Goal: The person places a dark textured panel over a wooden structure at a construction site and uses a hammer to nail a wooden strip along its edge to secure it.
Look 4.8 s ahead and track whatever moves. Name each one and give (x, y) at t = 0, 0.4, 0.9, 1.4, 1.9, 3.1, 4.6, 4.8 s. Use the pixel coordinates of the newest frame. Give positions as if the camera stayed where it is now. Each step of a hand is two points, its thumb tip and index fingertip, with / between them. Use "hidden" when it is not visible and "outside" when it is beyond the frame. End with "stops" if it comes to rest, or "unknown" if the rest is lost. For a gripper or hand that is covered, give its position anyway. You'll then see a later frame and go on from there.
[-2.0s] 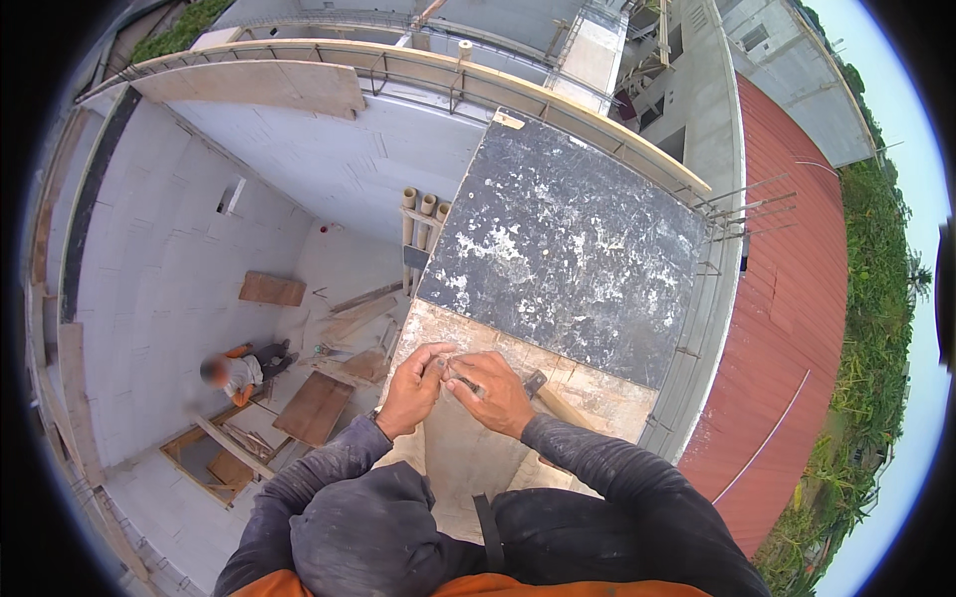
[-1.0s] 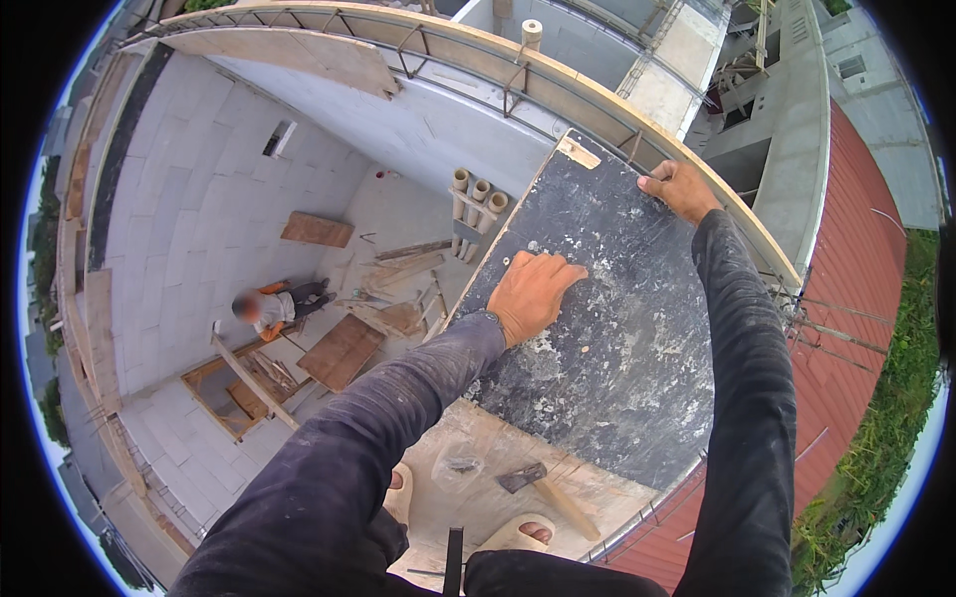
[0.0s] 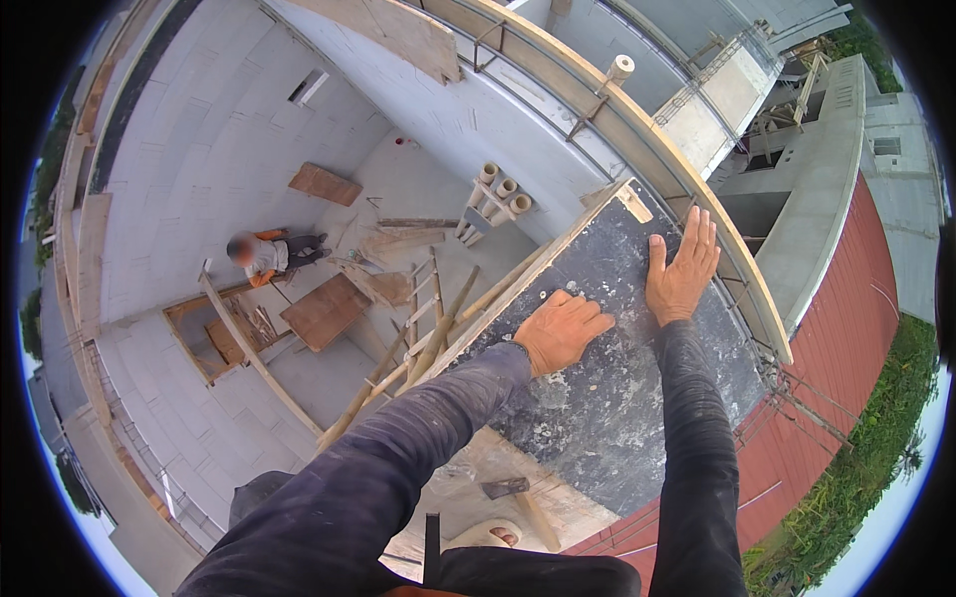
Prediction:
small bunch of metal nails: hidden hidden hidden hidden hidden hidden (389, 364) (401, 390)
left hand: (585, 332)/(608, 322) (596, 340)/(614, 329) (575, 342)/(601, 329) (580, 189)/(580, 176) (578, 188)/(577, 177) (579, 184)/(578, 174) (393, 367)/(397, 349) (404, 396)/(412, 376)
right hand: (655, 236)/(696, 209) (675, 237)/(686, 241) (658, 235)/(668, 246) (654, 237)/(670, 245) (656, 238)/(670, 249) (666, 282)/(693, 252) (509, 366)/(536, 332) (504, 364)/(526, 332)

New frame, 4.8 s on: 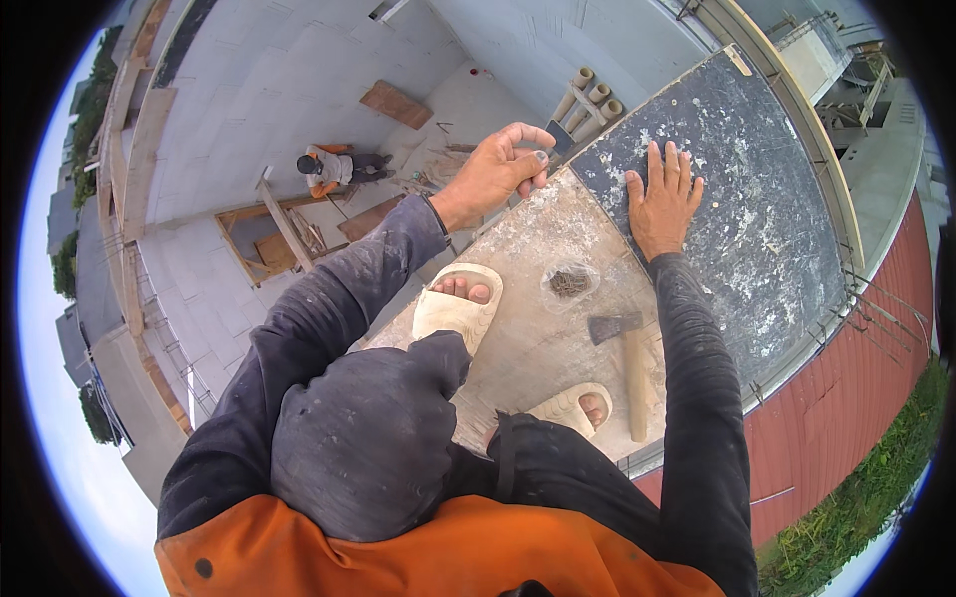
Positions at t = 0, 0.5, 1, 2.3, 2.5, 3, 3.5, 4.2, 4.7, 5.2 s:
hatchet with wooden handle: (632, 352) (632, 352) (632, 352) (635, 352) (641, 355) (643, 222) (626, 205) (639, 214) (620, 205) (636, 210)
small bunch of metal nails: (539, 158) (556, 232) (575, 238) (576, 157) (576, 160) (584, 163) (582, 166) hidden hidden hidden
left hand: (546, 158)/(551, 149) (556, 234)/(569, 218) (558, 236)/(582, 232) (578, 167)/(579, 161) (578, 166)/(581, 160) (579, 169)/(582, 162) (580, 169)/(580, 163) (606, 150)/(586, 143) (606, 151)/(587, 155) (607, 151)/(568, 139)
right hand: (631, 172)/(652, 145) (564, 236)/(562, 234) (614, 216)/(604, 226) (626, 395)/(652, 377) (642, 393)/(662, 381) (642, 275)/(652, 265) (627, 252)/(644, 238) (633, 260)/(646, 255) (623, 247)/(636, 252) (632, 248)/(642, 245)

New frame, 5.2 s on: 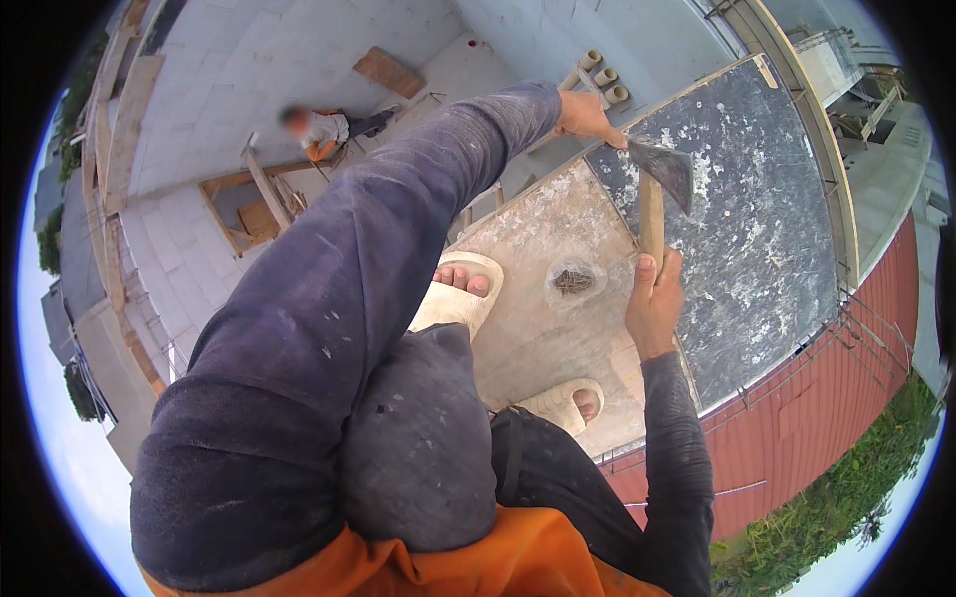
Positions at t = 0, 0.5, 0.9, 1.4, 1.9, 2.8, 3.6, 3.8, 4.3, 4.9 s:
hatchet with wooden handle: (651, 212) (652, 219) (624, 204) (710, 327) (703, 350) (715, 352) (681, 355) (674, 404) (667, 393) (651, 436)
small bunch of metal nails: hidden hidden hidden hidden (686, 316) (676, 346) (611, 303) (639, 267) (724, 372) (699, 401)
left hand: (624, 144)/(584, 127) (623, 146)/(593, 134) (624, 148)/(594, 136) (628, 157)/(606, 134) (684, 329)/(672, 319) (669, 341)/(657, 352) (613, 318)/(606, 311) (639, 281)/(630, 277) (724, 377)/(720, 370) (698, 398)/(703, 401)
right hand: (646, 253)/(653, 247) (642, 254)/(657, 245) (629, 247)/(649, 251) (699, 355)/(700, 364) (659, 365)/(668, 355) (661, 353)/(660, 355) (663, 375)/(651, 375) (666, 409)/(650, 409) (658, 404)/(638, 400) (643, 442)/(623, 434)

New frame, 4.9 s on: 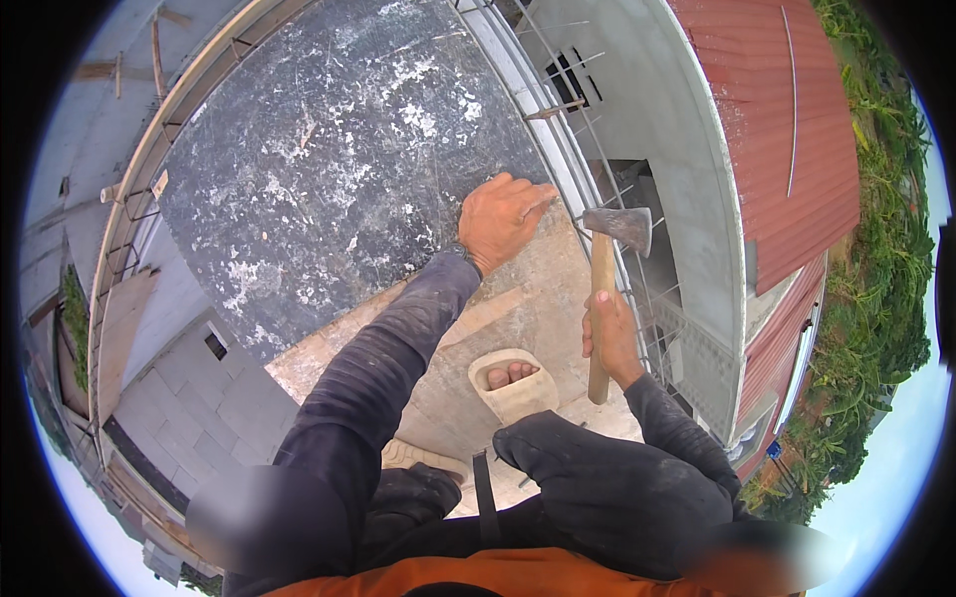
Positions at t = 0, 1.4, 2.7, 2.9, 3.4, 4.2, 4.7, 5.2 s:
hatchet with wooden handle: (603, 266) (608, 233) (578, 232) (636, 237) (573, 245) (539, 263) (546, 264) (537, 267)
small bunch of metal nails: (550, 200) hidden hidden hidden (534, 264) (501, 302) (418, 246) (380, 275)
left hand: (544, 201)/(551, 192) (527, 208)/(529, 197) (512, 226)/(498, 223) (510, 229)/(497, 225) (527, 271)/(527, 250) (499, 315)/(499, 285) (419, 254)/(418, 244) (379, 279)/(382, 271)
right hand: (599, 290)/(587, 306) (603, 262)/(605, 266) (575, 259)/(592, 262) (594, 264)/(599, 259) (534, 290)/(539, 285) (511, 309)/(517, 311) (526, 314)/(526, 290) (531, 334)/(531, 313)

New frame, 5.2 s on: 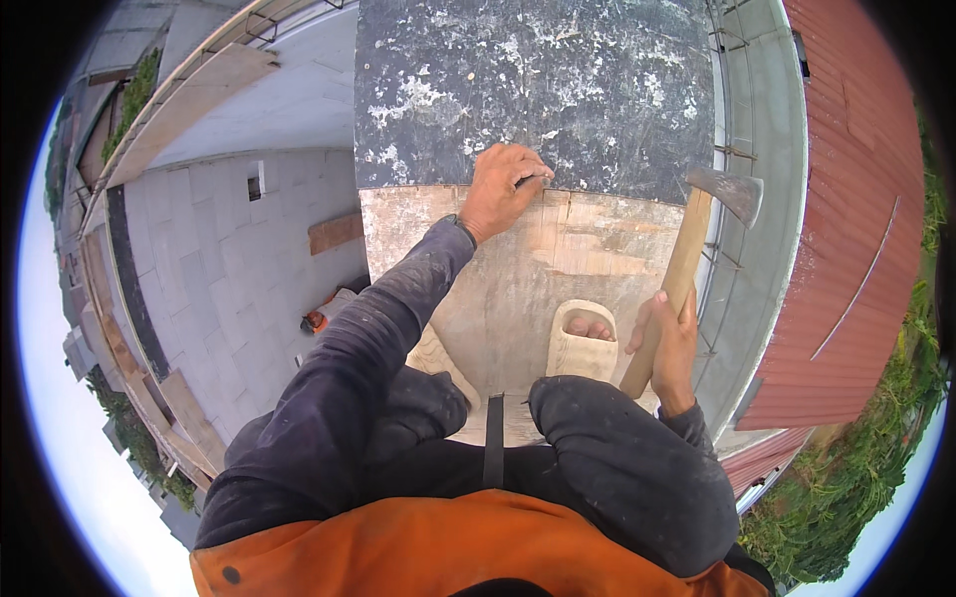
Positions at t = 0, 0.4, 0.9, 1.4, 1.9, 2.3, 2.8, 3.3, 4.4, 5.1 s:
hatchet with wooden handle: (689, 243) (613, 218) (594, 215) (611, 207) (599, 224) (610, 228) (595, 220) (631, 222) (637, 209) (641, 216)
left hand: (540, 180)/(547, 176) (542, 181)/(549, 177) (545, 182)/(551, 176) (540, 172)/(546, 151) unknown
right hand: (659, 291)/(657, 279) (611, 276)/(626, 250) (596, 271)/(616, 244) (608, 262)/(624, 249) (605, 264)/(623, 262) (605, 266)/(621, 262) (601, 258)/(621, 263) (625, 264)/(631, 276) (636, 248)/(650, 267) (639, 255)/(648, 269)

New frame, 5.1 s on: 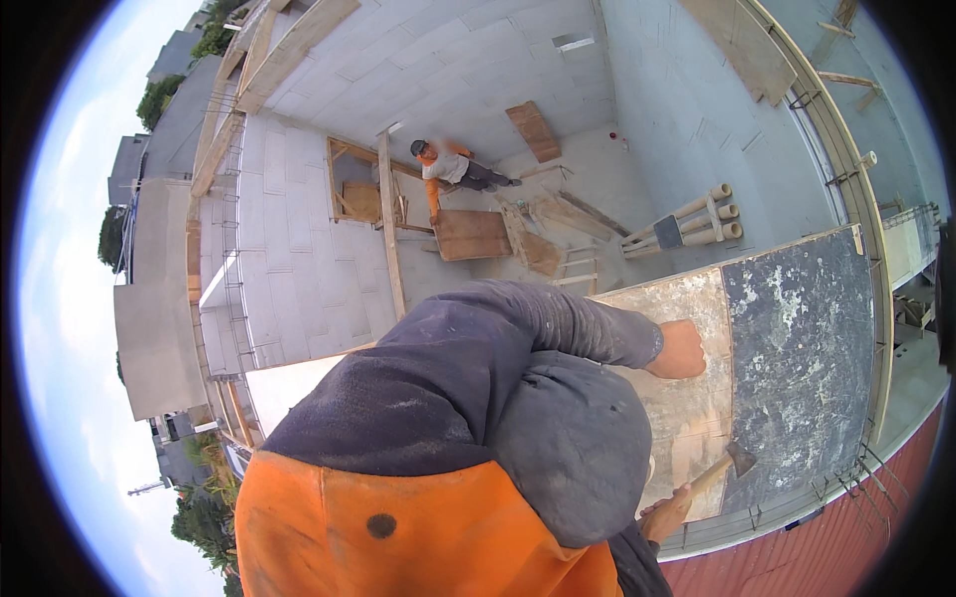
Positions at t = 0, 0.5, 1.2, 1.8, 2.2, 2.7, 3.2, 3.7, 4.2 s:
hatchet with wooden handle: (714, 475) (729, 459) (738, 431) (743, 437) (749, 440) (748, 438) (754, 445) (745, 441) (768, 426)
few thin metal nails: hidden (683, 400) (692, 434) (684, 439) (685, 446) (682, 445) (691, 445) (698, 447) (720, 366)
left hand: (679, 365)/(677, 360) (683, 401)/(670, 397) (693, 433)/(684, 438) (689, 436)/(681, 444) (685, 447)/(672, 449) (686, 442)/(673, 453) (689, 437)/(681, 448) (701, 447)/(689, 451) (719, 363)/(708, 368)
right hand: (690, 486)/(674, 491) (687, 465)/(685, 466) (691, 437)/(694, 435) (688, 446)/(690, 441) (697, 447)/(697, 446) (692, 444)/(693, 444) (697, 448)/(699, 445) (693, 446)/(696, 447) (714, 435)/(722, 441)

